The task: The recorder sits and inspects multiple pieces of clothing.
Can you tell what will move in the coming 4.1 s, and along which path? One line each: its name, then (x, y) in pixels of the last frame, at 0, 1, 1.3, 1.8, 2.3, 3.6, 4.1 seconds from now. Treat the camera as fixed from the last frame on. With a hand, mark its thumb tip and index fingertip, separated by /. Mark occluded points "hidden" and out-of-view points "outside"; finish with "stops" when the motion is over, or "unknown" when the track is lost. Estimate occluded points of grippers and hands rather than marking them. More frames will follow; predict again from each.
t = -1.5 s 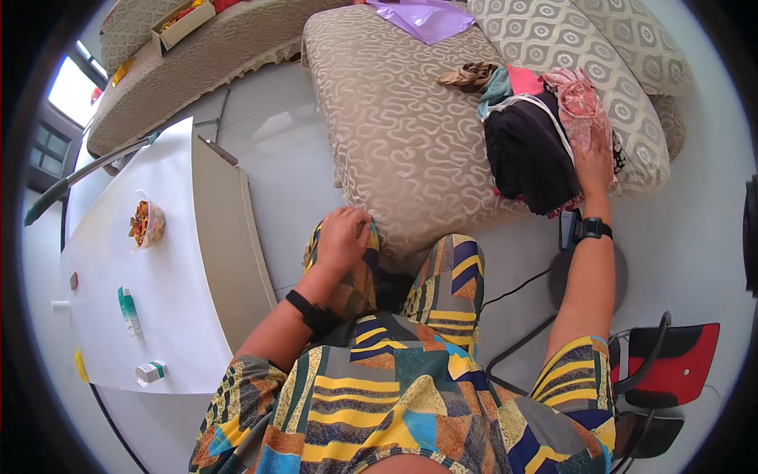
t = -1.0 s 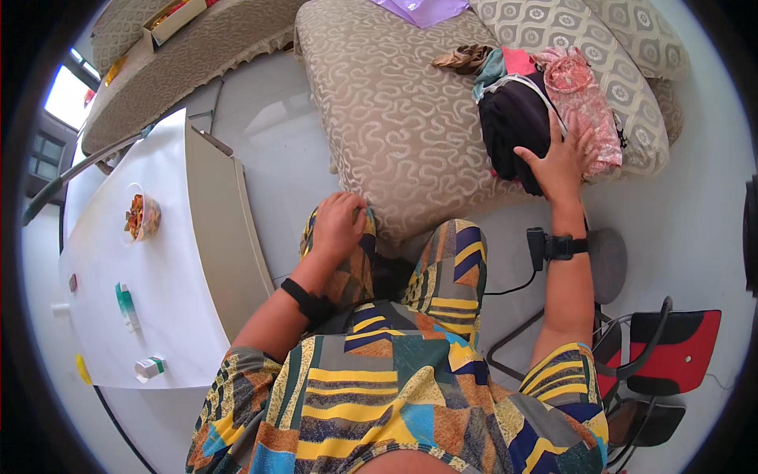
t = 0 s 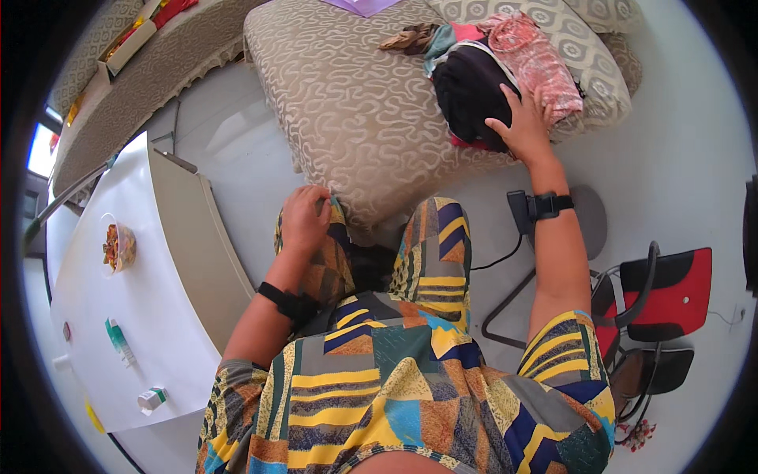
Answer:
black garment with colorful zigzag panel: (372, 264) (372, 264) (372, 264) (345, 269) (352, 283) (335, 292) (285, 272)
pile of black and pink clothes: (497, 81) (435, 136) stops
left hand: (326, 203)/(325, 198) (243, 231)/(244, 224) (234, 244)/(237, 237) (218, 262)/(223, 254) (223, 264)/(226, 256) (294, 272)/(300, 252) (161, 270)/(163, 248)
right hand: (490, 121)/(504, 86) (373, 282)/(359, 269) (368, 282)/(354, 262) (385, 303)/(364, 286) (380, 301)/(376, 295) (446, 200)/(413, 195) (440, 185)/(434, 177)

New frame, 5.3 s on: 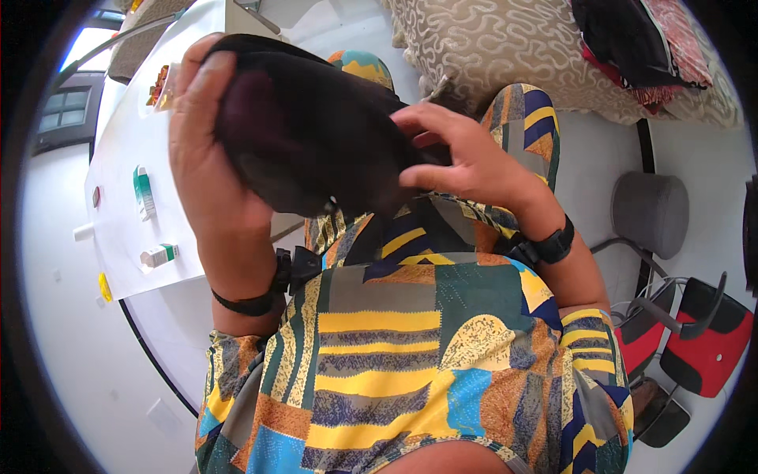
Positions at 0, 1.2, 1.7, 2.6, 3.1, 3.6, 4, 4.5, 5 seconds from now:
black garment with colorful zigzag panel: (320, 136) (434, 133) (346, 122) (375, 116) (411, 123) (418, 123) (387, 139) (425, 177) (403, 157)
left hand: (205, 72)/(217, 49) (437, 152)/(433, 102) (332, 112)/(307, 63) (261, 103)/(261, 70) (335, 99)/(318, 59) (421, 134)/(415, 107) (371, 99)/(372, 88) (436, 155)/(441, 100) (362, 111)/(366, 111)
right hand: (404, 164)/(401, 134) (478, 54)/(433, 40) (419, 151)/(410, 129) (526, 90)/(508, 66) (521, 112)/(493, 51) (468, 141)/(435, 69) (444, 156)/(415, 128) (452, 165)/(428, 149) (451, 183)/(434, 164)

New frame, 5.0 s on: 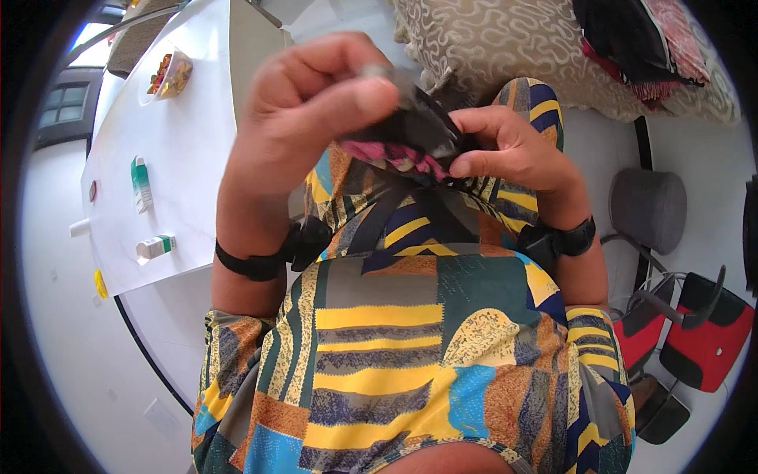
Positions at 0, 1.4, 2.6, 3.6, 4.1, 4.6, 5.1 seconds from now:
black garment with colorful zigzag panel: (405, 140) (441, 110) (423, 138) (481, 142) (468, 143) (483, 151) (449, 154)
left hand: (365, 89)/(369, 93) (344, 98)/(370, 82) (316, 142)/(346, 115) (399, 104)/(398, 79) (401, 112)/(377, 110) (411, 133)/(395, 131) (399, 135)/(389, 139)
right hand: (453, 169)/(435, 151) (621, 61)/(578, 47) (605, 226)/(581, 178) (625, 121)/(558, 75) (616, 130)/(567, 108) (615, 137)/(592, 133) (537, 141)/(535, 138)

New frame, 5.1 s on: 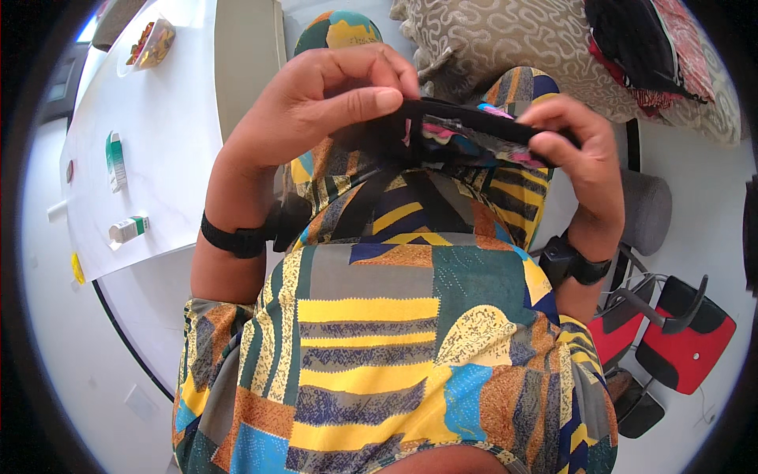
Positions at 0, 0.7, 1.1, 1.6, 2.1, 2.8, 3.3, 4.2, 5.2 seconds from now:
black garment with colorful zigzag panel: (450, 134) (385, 139) (387, 121) (562, 114) (470, 35) (260, 44) hidden (464, 96) (491, 106)
left hand: (400, 109)/(387, 113) (278, 77)/(273, 101) (187, 80)/(212, 97) (385, 50)/(385, 35) (440, 59)/(435, 3) unknown
right hand: (542, 131)/(538, 128) (480, 173)/(481, 156) (552, 123)/(547, 102) (703, 127)/(692, 80) (538, 40)/outside (448, 132)/(446, 102) unknown

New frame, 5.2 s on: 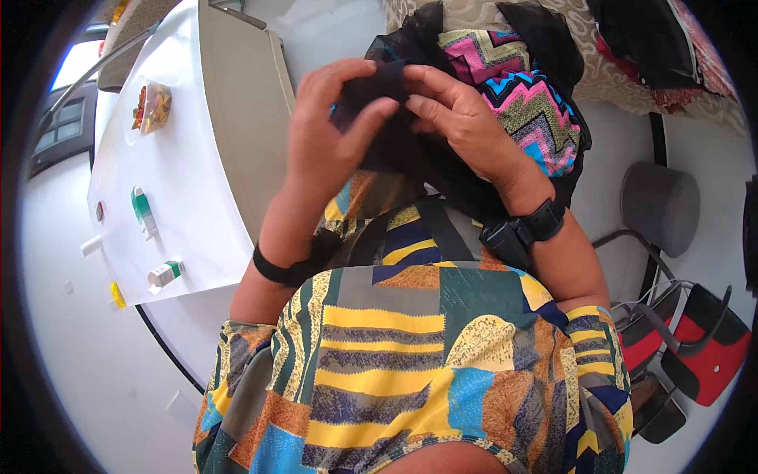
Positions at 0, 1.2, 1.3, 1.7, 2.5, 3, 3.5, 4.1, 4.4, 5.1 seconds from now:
black garment with colorful zigzag panel: (491, 107) (460, 125) (451, 132) (451, 132) (460, 130) (469, 127) stops
left hand: (381, 100)/(358, 65) (399, 108)/(416, 99) (381, 96)/(414, 88) (347, 84)/(393, 85) (417, 135)/(432, 105) (418, 149)/(428, 116) (435, 170)/(433, 136) (422, 128)/(436, 132) (437, 156)/(448, 140) (423, 140)/(429, 126)
right hand: (413, 99)/(395, 75) (473, 113)/(470, 63) (459, 103)/(455, 51) (450, 107)/(442, 77) (496, 123)/(490, 106) (499, 126)/(494, 109) (473, 139)/(469, 122) (488, 140)/(486, 129) (495, 141)/(487, 129) (504, 143)/(492, 132)

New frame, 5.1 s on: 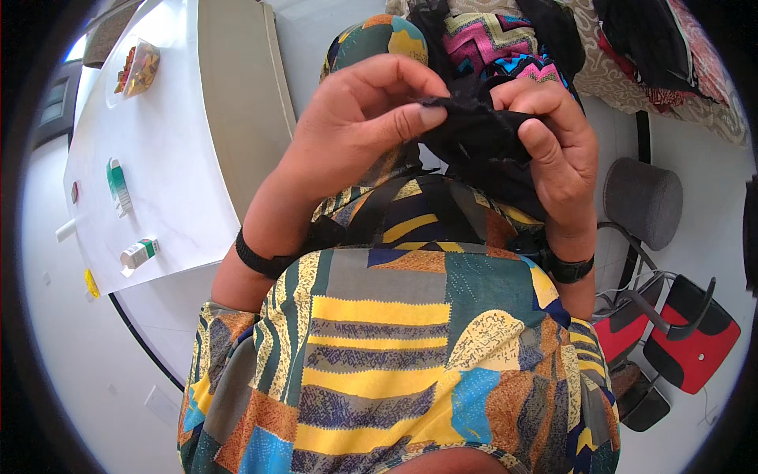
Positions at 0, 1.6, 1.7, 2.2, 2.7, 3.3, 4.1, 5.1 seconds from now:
black garment with colorful zigzag panel: (486, 113) (484, 111) (483, 111) (480, 101) (483, 86) (494, 71) (493, 69) (503, 59)
left hand: (435, 115)/(441, 101) (438, 136)/(441, 120) (437, 135)/(441, 116) (434, 124)/(444, 109) (431, 120)/(444, 103) (429, 119)/(441, 102) (425, 117)/(434, 110) (440, 123)/(448, 99)
right hand: (524, 127)/(510, 115) (525, 127)/(511, 117) (520, 127)/(505, 114) (497, 142)/(487, 115) (464, 131)/(467, 87) (474, 119)/(463, 101) (487, 125)/(482, 107) (458, 122)/(460, 109)

